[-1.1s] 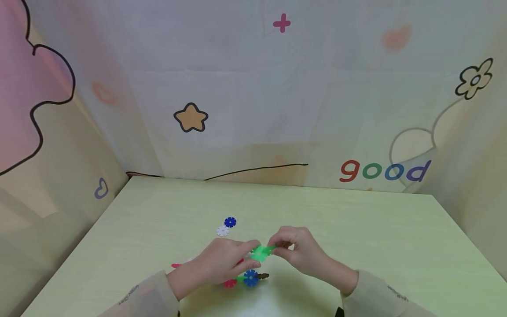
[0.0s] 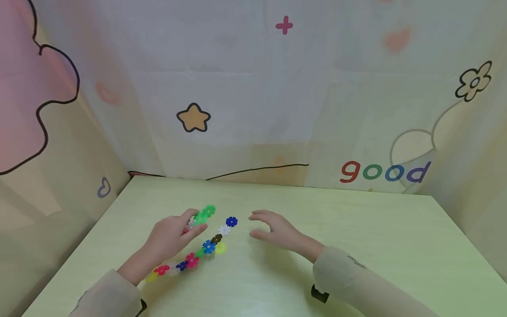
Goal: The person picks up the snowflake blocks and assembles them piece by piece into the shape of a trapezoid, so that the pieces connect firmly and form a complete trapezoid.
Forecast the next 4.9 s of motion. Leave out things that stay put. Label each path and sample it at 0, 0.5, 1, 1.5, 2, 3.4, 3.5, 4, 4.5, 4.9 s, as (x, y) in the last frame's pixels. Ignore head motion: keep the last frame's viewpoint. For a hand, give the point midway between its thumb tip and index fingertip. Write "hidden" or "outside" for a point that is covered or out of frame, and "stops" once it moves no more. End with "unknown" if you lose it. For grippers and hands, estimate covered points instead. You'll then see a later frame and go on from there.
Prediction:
multicolored snowflake block chain: (191, 256) (181, 253) (182, 253) (185, 254) (185, 255) (230, 267) (235, 268) (240, 270) (241, 271) (238, 267)
green snowflake block: (209, 211) (195, 205) (197, 206) (202, 205) (203, 208) (251, 214) (254, 215) (258, 217) stops
dark blue snowflake block: (231, 221) (231, 221) (242, 224) (256, 234) (256, 234) (276, 223) (277, 222) (273, 225) (270, 226) (269, 227)
left hand: (210, 216) (197, 211) (198, 211) (203, 211) (204, 212) (250, 219) (253, 220) (258, 220) (261, 224) (262, 226)
right hand: (253, 221) (234, 230) (244, 234) (258, 226) (257, 229) (277, 218) (277, 217) (274, 219) stops

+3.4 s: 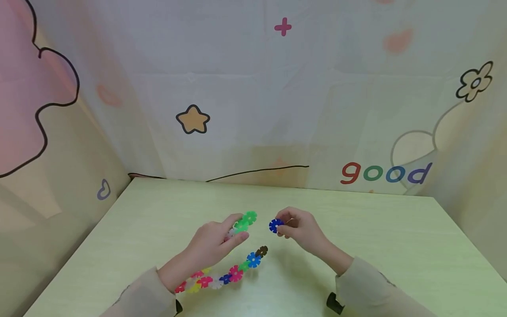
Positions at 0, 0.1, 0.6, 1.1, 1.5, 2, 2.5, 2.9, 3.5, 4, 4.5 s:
multicolored snowflake block chain: (229, 269) (234, 271) (240, 273) (240, 274) (238, 270) (244, 270) (246, 270) (250, 275) (256, 278) stops
green snowflake block: (250, 217) (254, 217) (258, 219) (259, 221) (258, 221) (256, 219) (252, 223) (249, 225) (250, 229) (249, 231) (244, 233)
dark blue snowflake block: (276, 225) (277, 224) (272, 228) (270, 228) (268, 229) (265, 230) (262, 230) (260, 231) (260, 234) (257, 234) (254, 237)
left hand: (249, 222) (252, 222) (258, 223) (261, 226) (262, 228) (262, 229) (259, 232) (257, 225) (257, 222) (257, 223) (256, 226)
right hand: (276, 220) (277, 219) (274, 221) (271, 222) (270, 222) (268, 223) (265, 225) (263, 228) (260, 231) (259, 231) (255, 233)

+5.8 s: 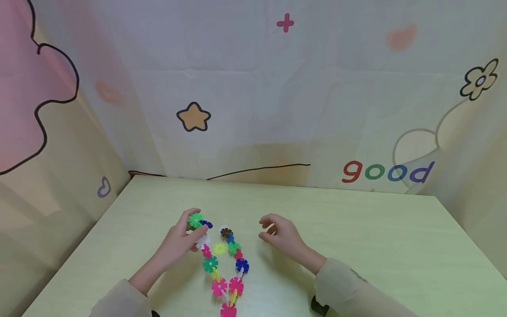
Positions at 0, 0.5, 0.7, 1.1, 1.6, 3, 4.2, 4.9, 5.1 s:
multicolored snowflake block chain: (211, 263) (198, 262) (193, 261) (189, 260) (196, 262) (206, 266) (242, 275) (245, 277) (246, 278)
green snowflake block: (196, 220) (185, 218) (179, 218) (175, 217) (183, 217) (195, 221) (232, 227) (235, 228) (236, 229)
dark blue snowflake block: (206, 225) (195, 223) (190, 221) (186, 221) (194, 221) (205, 225) (242, 234) (246, 236) (247, 236)
white snowflake block: (227, 229) (227, 229) (227, 229) (224, 232) (250, 234) (260, 236) (268, 235) (261, 238) (261, 239)
left hand: (212, 214) (201, 212) (196, 211) (192, 210) (200, 210) (211, 215) (244, 222) (248, 224) (248, 224)
right hand: (261, 224) (244, 229) (234, 233) (230, 234) (255, 236) (261, 231) (269, 228) (263, 232) (262, 232)

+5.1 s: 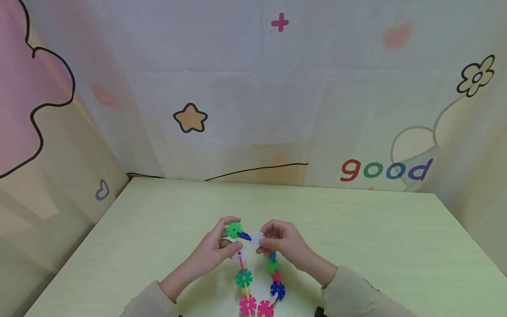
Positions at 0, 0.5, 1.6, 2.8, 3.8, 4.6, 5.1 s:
multicolored snowflake block chain: (244, 278) (246, 276) (253, 279) (261, 278) (269, 277) (245, 228) (241, 227)
green snowflake block: (234, 230) (236, 228) (243, 232) (242, 235) (238, 240) (213, 207) (207, 208)
dark blue snowflake block: (245, 236) (246, 234) (253, 238) (253, 238) (250, 241) (223, 206) (218, 206)
white snowflake block: (257, 240) (256, 240) (263, 244) (264, 242) (260, 240) (230, 203) (225, 202)
left hand: (246, 225) (247, 223) (255, 229) (257, 233) (257, 235) (232, 202) (226, 202)
right hand: (260, 232) (261, 234) (266, 237) (268, 235) (265, 230) (227, 256) (215, 264)

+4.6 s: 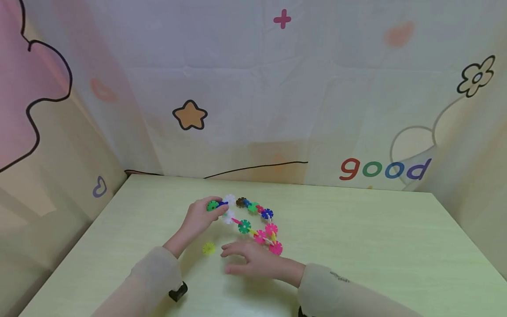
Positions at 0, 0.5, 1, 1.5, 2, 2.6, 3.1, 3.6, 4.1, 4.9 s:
multicolored snowflake block chain: (245, 226) (240, 225) (239, 225) (238, 226) (238, 226) (240, 228) (245, 239) (252, 251) (260, 257) (264, 261)
green snowflake block: (212, 205) (207, 206) (206, 207) (204, 208) (204, 208) (207, 209) (213, 213) (225, 219) (234, 223) (238, 227)
dark blue snowflake block: (223, 203) (217, 204) (216, 204) (215, 206) (215, 206) (217, 207) (225, 213) (236, 220) (246, 224) (250, 228)
white snowflake block: (230, 201) (224, 199) (223, 201) (222, 202) (222, 203) (224, 204) (233, 210) (245, 219) (256, 223) (261, 227)
yellow snowflake block: (208, 248) (208, 249) (223, 256) (234, 265) (234, 264) (240, 265) (253, 252) (262, 225) (269, 222) (273, 226)
left hand: (232, 200) (226, 200) (224, 200) (224, 202) (224, 202) (226, 204) (234, 210) (244, 216) (255, 221) (258, 224)
right hand: (227, 254) (214, 262) (229, 267) (237, 255) (234, 258) (242, 257) (255, 243) (264, 217) (270, 214) (274, 217)

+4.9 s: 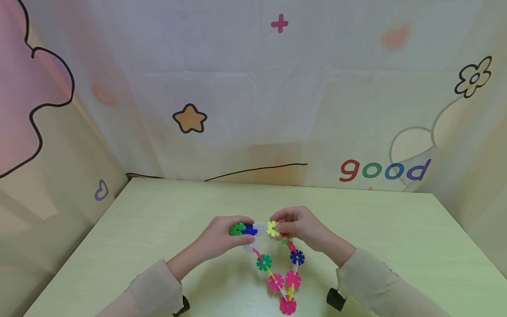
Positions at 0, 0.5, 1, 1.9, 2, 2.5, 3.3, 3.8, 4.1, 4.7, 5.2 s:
multicolored snowflake block chain: (264, 262) (264, 263) (264, 263) (264, 265) (264, 265) (263, 265) (264, 266) (267, 266) (269, 268) (267, 275) (266, 276)
green snowflake block: (238, 229) (237, 229) (236, 229) (237, 231) (237, 230) (235, 229) (235, 232) (238, 234) (239, 236) (240, 238) (240, 240)
dark blue snowflake block: (250, 230) (249, 230) (248, 230) (249, 232) (248, 231) (247, 231) (247, 234) (250, 236) (250, 238) (248, 240) (247, 242)
yellow snowflake block: (273, 228) (275, 229) (275, 230) (273, 229) (272, 229) (269, 230) (271, 233) (273, 235) (270, 236) (269, 238) (269, 241)
left hand: (258, 226) (258, 226) (257, 227) (257, 228) (257, 227) (256, 227) (257, 230) (260, 232) (260, 234) (264, 236) (264, 237)
right hand: (274, 219) (276, 219) (277, 222) (273, 224) (272, 225) (269, 229) (268, 228) (271, 231) (274, 235) (268, 235) (275, 223)

